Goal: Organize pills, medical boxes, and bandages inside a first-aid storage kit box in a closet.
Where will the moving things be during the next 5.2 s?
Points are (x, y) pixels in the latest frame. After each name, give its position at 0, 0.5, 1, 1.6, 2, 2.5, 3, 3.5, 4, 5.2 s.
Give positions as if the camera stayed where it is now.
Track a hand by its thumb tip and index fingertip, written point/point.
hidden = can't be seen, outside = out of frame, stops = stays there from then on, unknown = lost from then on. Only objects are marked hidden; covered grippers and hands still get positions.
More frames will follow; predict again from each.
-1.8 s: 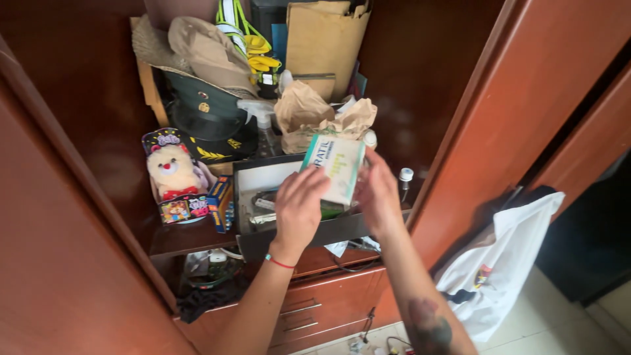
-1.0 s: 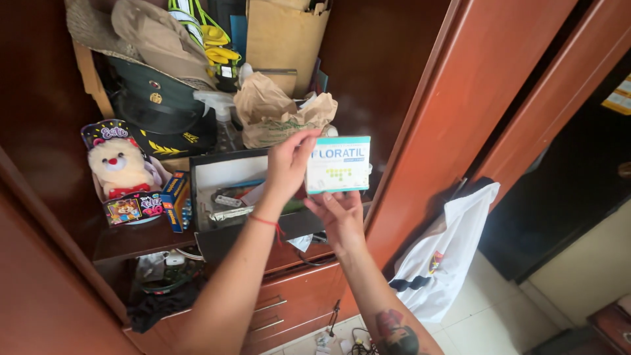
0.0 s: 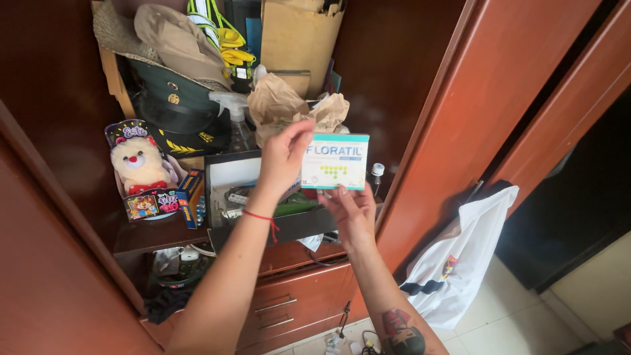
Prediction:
white and teal Floratil box: (335, 162) (324, 170) (327, 174) (326, 180) (328, 184) (329, 189) (321, 180) (321, 190) (328, 187) (334, 195)
left hand: (313, 135)/(318, 129) (333, 184)/(304, 133) (335, 201)/(319, 140) (326, 201)/(323, 147) (311, 194)/(322, 152) (309, 195)/(324, 158) (321, 212)/(309, 149) (326, 207)/(318, 152) (339, 215)/(331, 161) (337, 209)/(347, 166)
right hand: (342, 187)/(343, 176) (333, 194)/(345, 178) (346, 190)/(358, 156) (349, 196)/(360, 164) (349, 199)/(356, 165) (347, 199)/(353, 169) (326, 205)/(351, 159) (332, 202)/(337, 171) (345, 200)/(350, 177) (349, 206)/(348, 186)

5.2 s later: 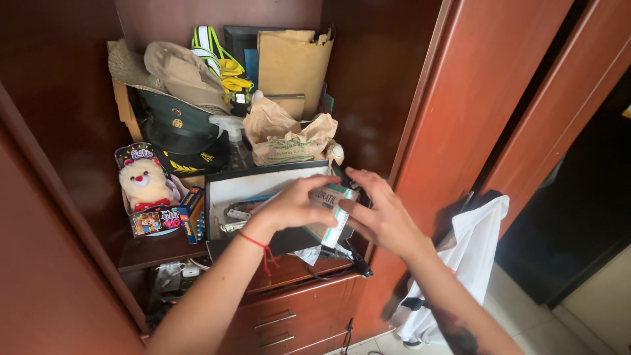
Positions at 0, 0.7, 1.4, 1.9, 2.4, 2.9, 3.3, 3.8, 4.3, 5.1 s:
white and teal Floratil box: (330, 210) (335, 195) (333, 195) (336, 208) (337, 232) (342, 206) (335, 201) (332, 192) (330, 194) (333, 198)
left hand: (333, 223)/(343, 182) (335, 216)/(339, 172) (320, 193)/(327, 176) (325, 240)/(350, 184) (320, 274)/(358, 229) (349, 231)/(345, 177) (338, 220)/(340, 169) (333, 230)/(312, 147) (330, 231)/(309, 154) (325, 229)/(328, 165)
right hand: (345, 220)/(342, 200) (349, 208)/(346, 193) (355, 211)/(360, 203) (349, 223)/(357, 215) (346, 240)/(359, 231) (356, 221)/(367, 205) (358, 212)/(359, 199) (369, 189)/(361, 183) (357, 193)/(354, 189) (350, 201)/(347, 196)

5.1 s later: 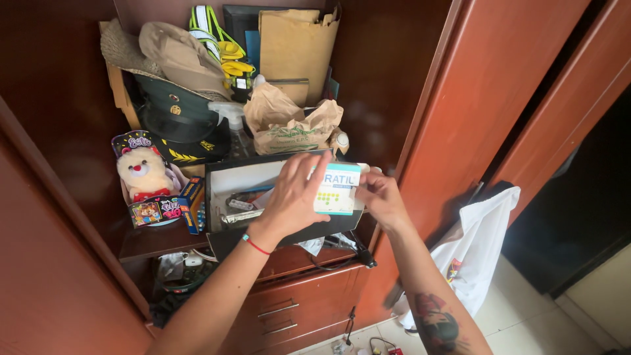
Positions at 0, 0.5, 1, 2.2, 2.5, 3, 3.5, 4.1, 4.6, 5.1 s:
white and teal Floratil box: (334, 188) (308, 176) (296, 177) (255, 206) stops
silver blister pack of pills: hidden (352, 172) (359, 169) (340, 187) (342, 189) (341, 189) (336, 191) (334, 177) (349, 159) (363, 188)
silver blister pack of pills: hidden hidden hidden hidden hidden hidden hidden (383, 183) (359, 206) (391, 156)
folded white paper leaflet: hidden (351, 184) (353, 181) (343, 187) (347, 188) (348, 189) (344, 194) (378, 210) (375, 209) (373, 209)
left hand: (326, 219)/(329, 153) (311, 206)/(286, 135) (298, 209)/(280, 142) (323, 205)/(312, 174) (328, 207)/(317, 172) (336, 209)/(321, 175) (336, 206)/(323, 176) (319, 187)/(307, 158) (332, 166)/(325, 146) (348, 180)/(358, 170)
right hand: (351, 191)/(349, 186) (368, 172)/(370, 175) (372, 174)/(374, 170) (358, 207)/(357, 202) (365, 209)/(363, 199) (347, 220)/(356, 195) (337, 219)/(347, 200) (394, 200)/(408, 187) (370, 207)/(365, 197) (389, 181)/(394, 164)

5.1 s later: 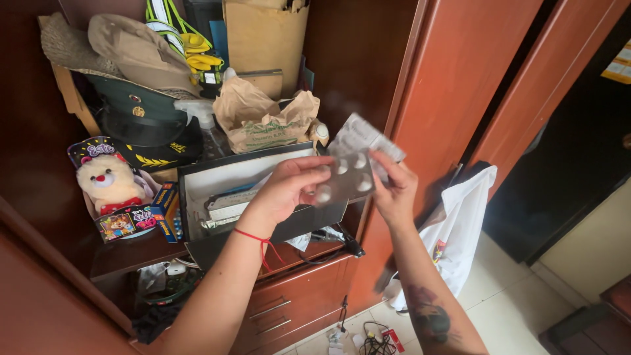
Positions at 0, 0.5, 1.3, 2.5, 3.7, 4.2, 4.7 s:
silver blister pack of pills: (341, 179) (350, 147) (344, 150) (321, 171) (322, 158) stops
silver blister pack of pills: (368, 144) (338, 190) (331, 192) (348, 167) (349, 173) (354, 167) (354, 168)
folded white paper leaflet: (353, 200) (350, 200) (344, 202) (336, 210) (336, 204) (338, 198) (343, 195)
left hand: (324, 173)/(335, 161) (321, 165)/(324, 164) (315, 165)/(317, 164) (316, 159)/(299, 120) (308, 158)/(300, 146) stops
right hand: (367, 170)/(371, 152) (360, 173)/(354, 172) (350, 180)/(344, 174) (342, 187)/(340, 187) (340, 185)/(341, 182) (345, 178)/(341, 179) (358, 180)/(348, 177)

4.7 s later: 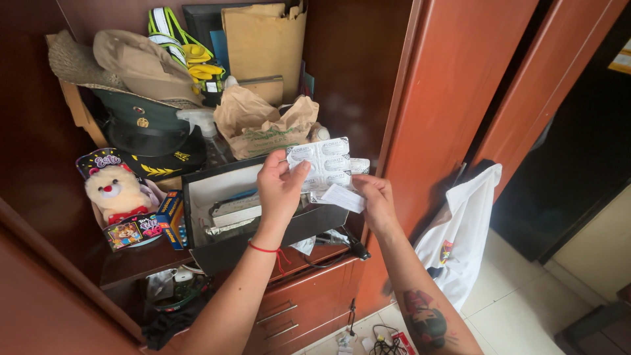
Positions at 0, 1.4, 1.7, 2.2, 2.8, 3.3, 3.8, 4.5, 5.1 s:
white and teal Floratil box: (236, 211) (236, 211) (236, 211) (236, 211) (236, 211) (236, 211) (236, 211) (237, 224) (251, 211)
silver blister pack of pills: (319, 165) (309, 175) (326, 176) (305, 171) (310, 174) (322, 177) (394, 198) (322, 213) (311, 201)
silver blister pack of pills: (353, 171) (362, 172) (330, 179) (344, 227) (314, 175) (320, 175) (394, 196) (317, 216) (306, 204)
folded white paper leaflet: (343, 198) (342, 204) (331, 181) (357, 174) (345, 161) (378, 210) hidden hidden hidden
left hand: (307, 163)/(300, 152) (303, 175)/(270, 143) (306, 169)/(302, 147) (289, 160)/(287, 144) (297, 164)/(295, 146) (310, 167)/(310, 150) (384, 187)/(389, 172) (245, 238)/(235, 202) (261, 237)/(258, 180)
right hand: (357, 182)/(348, 180) (364, 195)/(360, 181) (341, 213)/(346, 210) (368, 195)/(373, 183) (344, 190)/(343, 166) (385, 214)/(381, 200) (422, 207)/(413, 198) (330, 206)/(341, 192) (316, 195)/(320, 174)

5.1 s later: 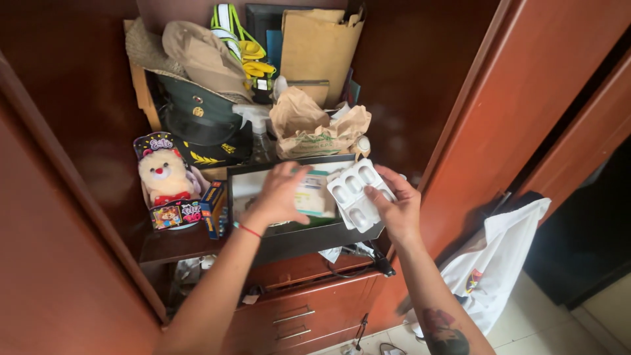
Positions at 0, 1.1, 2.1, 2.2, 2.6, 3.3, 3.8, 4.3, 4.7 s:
white and teal Floratil box: (310, 193) (334, 185) (359, 188) (356, 183) (338, 177) (266, 163) (254, 158) (248, 161) (244, 161)
silver blister pack of pills: (361, 194) (379, 196) (396, 191) (391, 187) (362, 176) hidden hidden hidden hidden
silver blister pack of pills: (356, 196) (379, 198) hidden hidden hidden hidden hidden hidden hidden
long lavender medicine box: (319, 176) (319, 176) (319, 176) (319, 176) (307, 183) (289, 192) (290, 171) (288, 175) (294, 174)
left hand: (305, 222)/(311, 168) (339, 211)/(333, 156) (362, 209)/(363, 162) (356, 206)/(357, 156) (347, 201)/(340, 151) (275, 182)/(262, 153) (268, 177)/(255, 148) (265, 189)/(250, 153) (263, 187)/(243, 151)
right hand: (367, 190)/(373, 170) (389, 189)/(391, 170) (437, 163)/(424, 154) (429, 179)/(412, 159) (379, 176)/(358, 170) (305, 192)/(292, 176) (311, 177)/(304, 165) (305, 181)/(301, 167) (249, 202)/(239, 194)

